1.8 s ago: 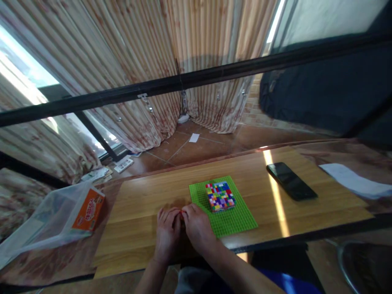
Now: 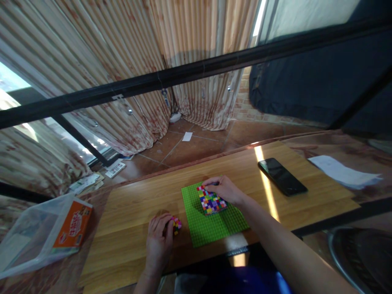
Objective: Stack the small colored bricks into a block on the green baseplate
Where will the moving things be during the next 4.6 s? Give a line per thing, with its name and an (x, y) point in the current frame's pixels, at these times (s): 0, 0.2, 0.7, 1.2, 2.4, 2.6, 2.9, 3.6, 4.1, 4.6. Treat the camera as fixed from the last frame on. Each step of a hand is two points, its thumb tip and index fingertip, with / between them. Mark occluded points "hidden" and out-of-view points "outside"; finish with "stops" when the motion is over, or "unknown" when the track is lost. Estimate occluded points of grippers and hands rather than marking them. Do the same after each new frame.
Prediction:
small pink brick: hidden hidden (181, 219) (190, 227) hidden hidden hidden hidden hidden hidden
left hand: (172, 223)/(173, 219) (171, 223)/(172, 219) (179, 222)/(182, 221) (189, 229)/(195, 231) (192, 225)/(199, 231) (172, 221)/(174, 220) (161, 223)/(163, 216) (164, 221)/(168, 220) (162, 221)/(167, 221) (180, 223)/(184, 218)
right hand: (204, 189)/(201, 188) (204, 189)/(201, 188) (204, 208)/(198, 207) (193, 230)/(186, 227) (206, 223)/(201, 221) (216, 194)/(215, 192) (209, 186)/(209, 185) (206, 187)/(206, 188) (214, 185)/(213, 182) (189, 224)/(185, 217)

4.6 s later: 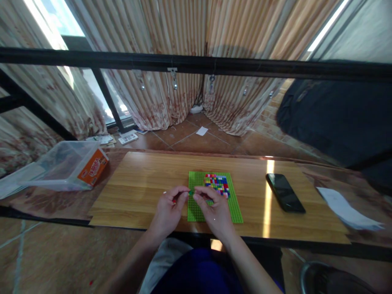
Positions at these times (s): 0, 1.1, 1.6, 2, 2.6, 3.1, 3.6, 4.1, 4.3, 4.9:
small yellow brick: hidden hidden hidden (165, 192) (165, 192) (165, 191) (174, 196) (187, 203) (189, 205) (190, 206)
left hand: (188, 193)/(190, 192) (195, 198)/(198, 196) (175, 195)/(176, 194) (164, 193)/(163, 192) (164, 194)/(163, 192) (164, 193)/(164, 192) (174, 193)/(174, 192) (187, 205)/(190, 204) (189, 207)/(192, 208) (190, 209)/(194, 208)
right hand: (196, 196)/(193, 190) (202, 198)/(194, 194) (226, 187)/(224, 183) (224, 177)/(221, 175) (217, 177)/(216, 175) (216, 177)/(214, 176) (224, 179)/(222, 176) (194, 206)/(188, 204) (193, 207)/(188, 208) (193, 208)/(188, 207)

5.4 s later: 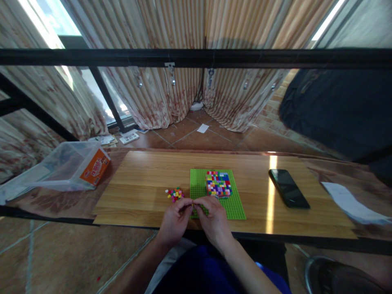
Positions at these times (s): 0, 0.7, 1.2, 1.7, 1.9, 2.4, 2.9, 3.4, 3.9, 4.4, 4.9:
small pale pink brick: hidden hidden hidden hidden hidden hidden hidden hidden (174, 191) (195, 196) hidden
left hand: (193, 207)/(198, 205) (193, 204)/(195, 204) (194, 205)/(194, 208) (165, 191)/(169, 189) (168, 190)/(171, 190) (168, 191)/(170, 191) (168, 191)/(170, 191) (168, 191)/(170, 190) (173, 192)/(175, 189) (196, 200)/(194, 191) (176, 195)/(178, 190)
right hand: (196, 205)/(191, 206) (196, 205)/(193, 204) (196, 205)/(192, 204) (228, 184)/(227, 182) (228, 176)/(226, 176) (222, 172)/(221, 173) (221, 173)/(220, 173) (220, 174)/(218, 175) (224, 177)/(222, 174) (198, 199)/(193, 197) (227, 184)/(224, 183)

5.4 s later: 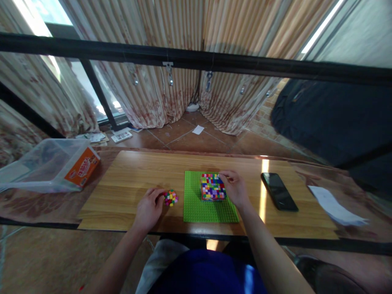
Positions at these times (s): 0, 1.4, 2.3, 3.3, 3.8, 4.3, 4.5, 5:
small orange brick: hidden hidden (189, 205) (219, 175) hidden hidden hidden hidden
left hand: (163, 195)/(167, 193) (165, 198)/(166, 197) (190, 205)/(187, 206) (177, 203)/(174, 201) (180, 203)/(176, 201) (183, 204)/(180, 201) (187, 203)/(185, 201) (195, 206)/(192, 199)
right hand: (220, 174)/(218, 175) (229, 176)/(226, 175) (190, 206)/(184, 205) (220, 175)/(217, 175) (219, 176)/(215, 176) (219, 177)/(214, 176) (219, 177)/(215, 176) (199, 203)/(192, 200)

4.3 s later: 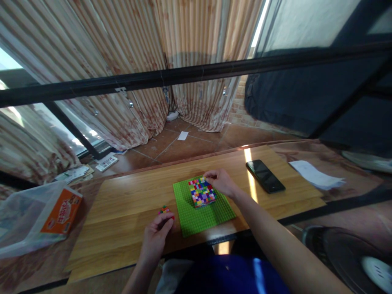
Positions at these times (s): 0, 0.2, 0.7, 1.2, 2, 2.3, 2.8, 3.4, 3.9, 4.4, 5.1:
small red brick: hidden (178, 217) (184, 218) (186, 221) (190, 226) (201, 216) (216, 182) (208, 177) hidden hidden hidden
left hand: (176, 219)/(174, 217) (179, 218)/(178, 215) (186, 219)/(184, 211) (186, 223)/(185, 213) (190, 226)/(188, 217) (172, 220)/(171, 214) (168, 223)/(165, 214) (164, 222)/(166, 217) (163, 221)/(165, 216) (163, 220)/(166, 216) (169, 210)/(169, 204)
right hand: (207, 180)/(202, 181) (207, 180)/(203, 180) (190, 215)/(182, 213) (186, 225)/(182, 224) (191, 228)/(187, 228) (203, 218)/(200, 217) (216, 183)/(216, 182) (209, 178)/(207, 178) (208, 180)/(205, 181) (219, 178)/(216, 176) (229, 186)/(225, 186)

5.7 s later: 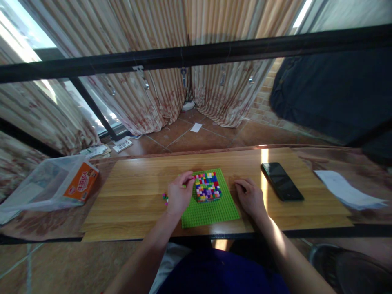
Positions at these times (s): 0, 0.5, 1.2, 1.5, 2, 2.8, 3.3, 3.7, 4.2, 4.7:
left hand: (193, 179)/(193, 174) (195, 179)/(195, 171) (194, 175)/(196, 174) (195, 175)/(199, 176) (193, 175)/(197, 176) (191, 193)/(189, 182) (163, 200)/(169, 194) (161, 199)/(165, 198) stops

